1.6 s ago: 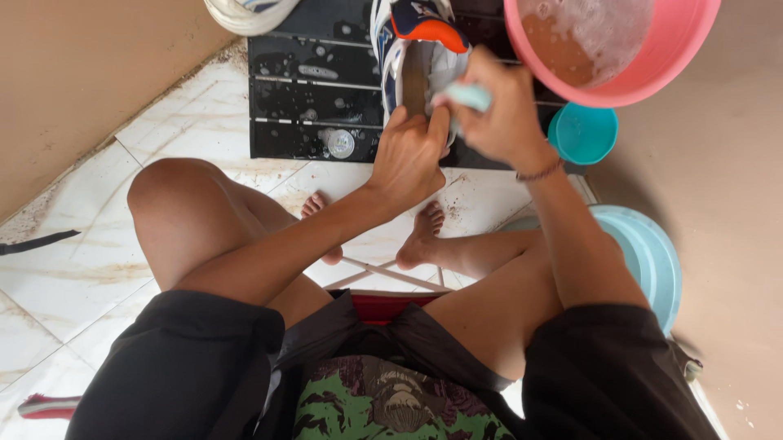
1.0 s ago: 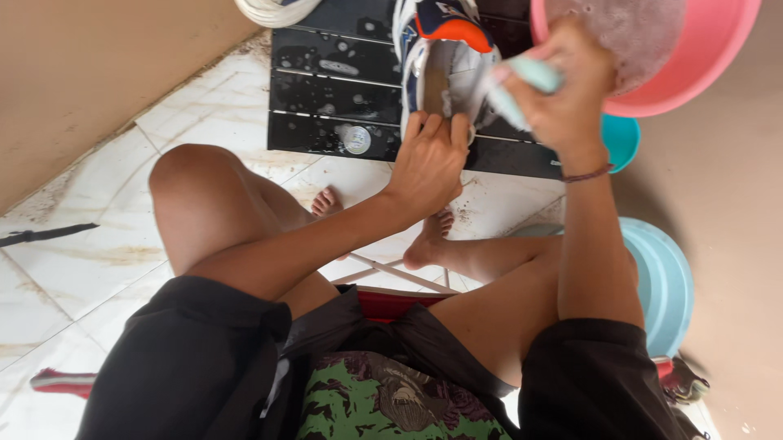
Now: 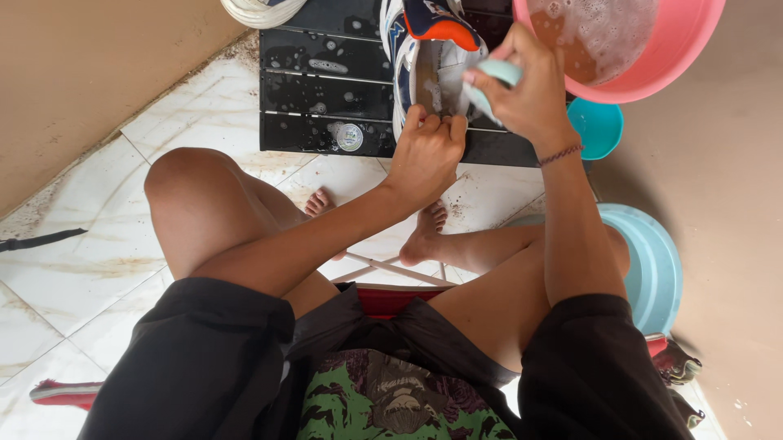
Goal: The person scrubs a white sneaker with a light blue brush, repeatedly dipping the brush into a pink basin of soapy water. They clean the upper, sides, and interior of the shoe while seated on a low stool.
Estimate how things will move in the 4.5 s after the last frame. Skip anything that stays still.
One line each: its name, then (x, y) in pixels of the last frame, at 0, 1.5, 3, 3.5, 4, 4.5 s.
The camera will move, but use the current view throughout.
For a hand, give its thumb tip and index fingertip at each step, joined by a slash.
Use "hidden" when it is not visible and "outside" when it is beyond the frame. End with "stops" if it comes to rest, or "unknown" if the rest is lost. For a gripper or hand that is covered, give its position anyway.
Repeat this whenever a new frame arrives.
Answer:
white and navy sneaker with orange tongue: (429, 61) (431, 63) (440, 58) (439, 58) (442, 54) (448, 53)
light blue scrub brush: (489, 83) hidden (456, 87) (456, 87) hidden hidden
left hand: (431, 148)/(447, 134) (474, 129)/(472, 146) stops
right hand: (462, 69)/(501, 65) (441, 22)/(456, 29) (447, 25)/(457, 8) (448, 28)/(453, 5) (441, 35)/(457, 30) (452, 22)/(474, 4)

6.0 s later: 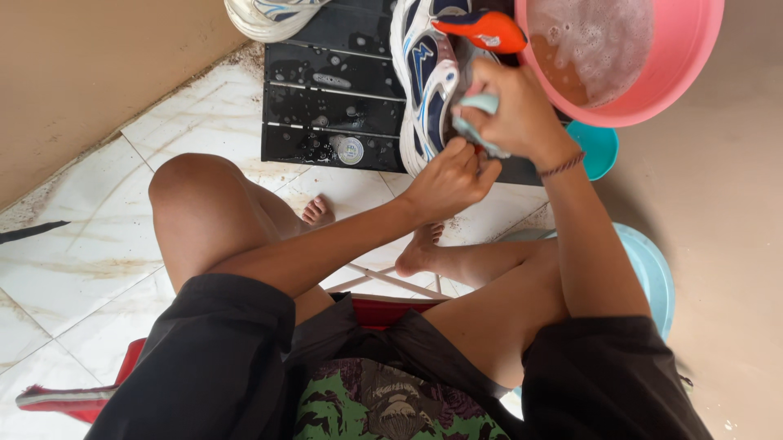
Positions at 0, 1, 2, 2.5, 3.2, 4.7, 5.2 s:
white and navy sneaker with orange tongue: (440, 71) (430, 76) (440, 71) (433, 98) (426, 112) (404, 128) (406, 128)
light blue scrub brush: (477, 116) (486, 116) (508, 107) (510, 119) (492, 88) (434, 101) (450, 90)
left hand: (478, 157)/(474, 174) (469, 154)/(474, 170) (494, 161)/(494, 152) (435, 63)/(481, 23) (455, 60)/(447, 61) (414, 76)/(421, 87) (414, 78)/(415, 85)
right hand: (459, 110)/(479, 99) (463, 110)/(488, 102) (492, 78)/(518, 74) (498, 81)/(513, 80) (474, 73)/(482, 97) (428, 99)/(445, 91) (449, 77)/(470, 78)

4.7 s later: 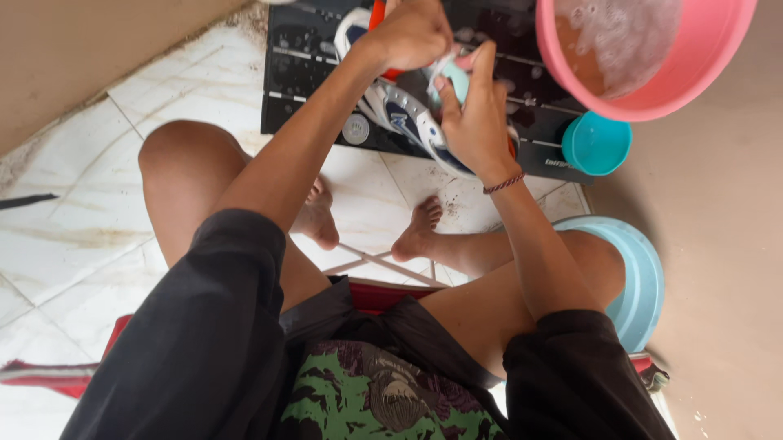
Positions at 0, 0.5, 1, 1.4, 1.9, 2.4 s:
white and navy sneaker with orange tongue: (414, 108) (416, 108) (413, 105) (432, 102) (429, 103) (436, 100)
light blue scrub brush: (450, 81) (470, 69) (457, 85) (545, 62) (464, 83) (475, 83)
left hand: (429, 53)/(434, 65) (428, 54)/(429, 63) (450, 50)/(425, 53) (455, 42)/(446, 63) (456, 38)/(435, 62) (445, 41)/(422, 60)
right hand: (444, 78)/(462, 70) (471, 54)/(492, 57) (447, 77)/(466, 68) (586, 30)/(600, 34) (461, 96)/(478, 74) (466, 78)/(494, 77)

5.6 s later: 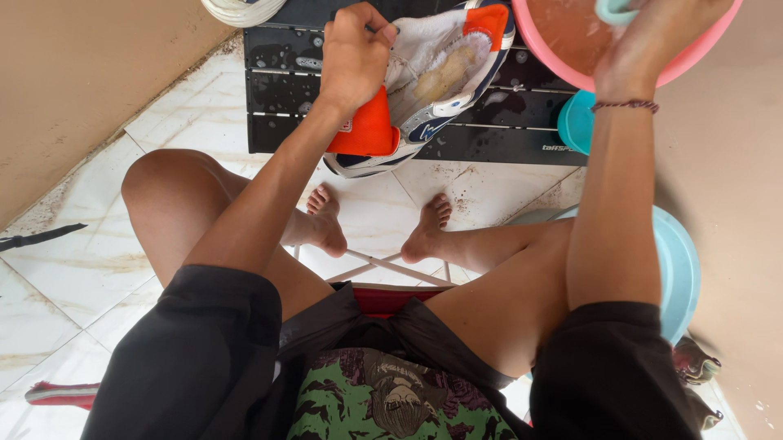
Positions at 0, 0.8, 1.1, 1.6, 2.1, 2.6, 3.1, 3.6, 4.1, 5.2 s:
light blue scrub brush: hidden (426, 44) (424, 42) (420, 54) (420, 60) (418, 61) (424, 53) (418, 50) (429, 45) (438, 32)

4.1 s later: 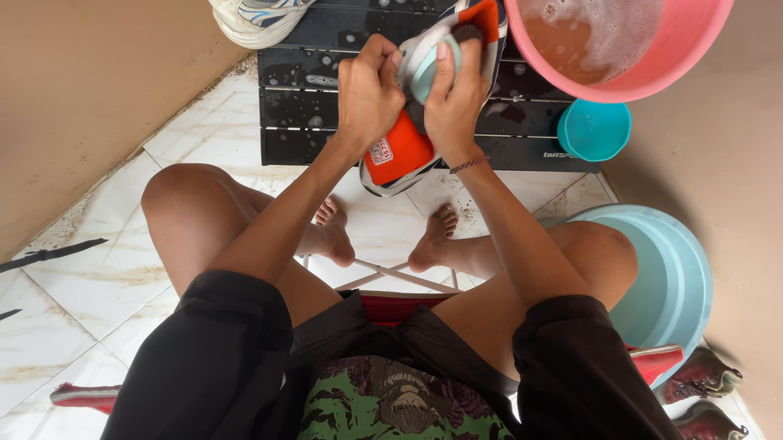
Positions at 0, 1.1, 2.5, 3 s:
left hand: (390, 57)/(393, 66) (395, 58)/(395, 66) (384, 63)/(378, 47) (381, 68)/(376, 45)
right hand: (444, 48)/(448, 68) (442, 51)/(446, 64) (418, 66)/(425, 73) (420, 90)/(414, 91)

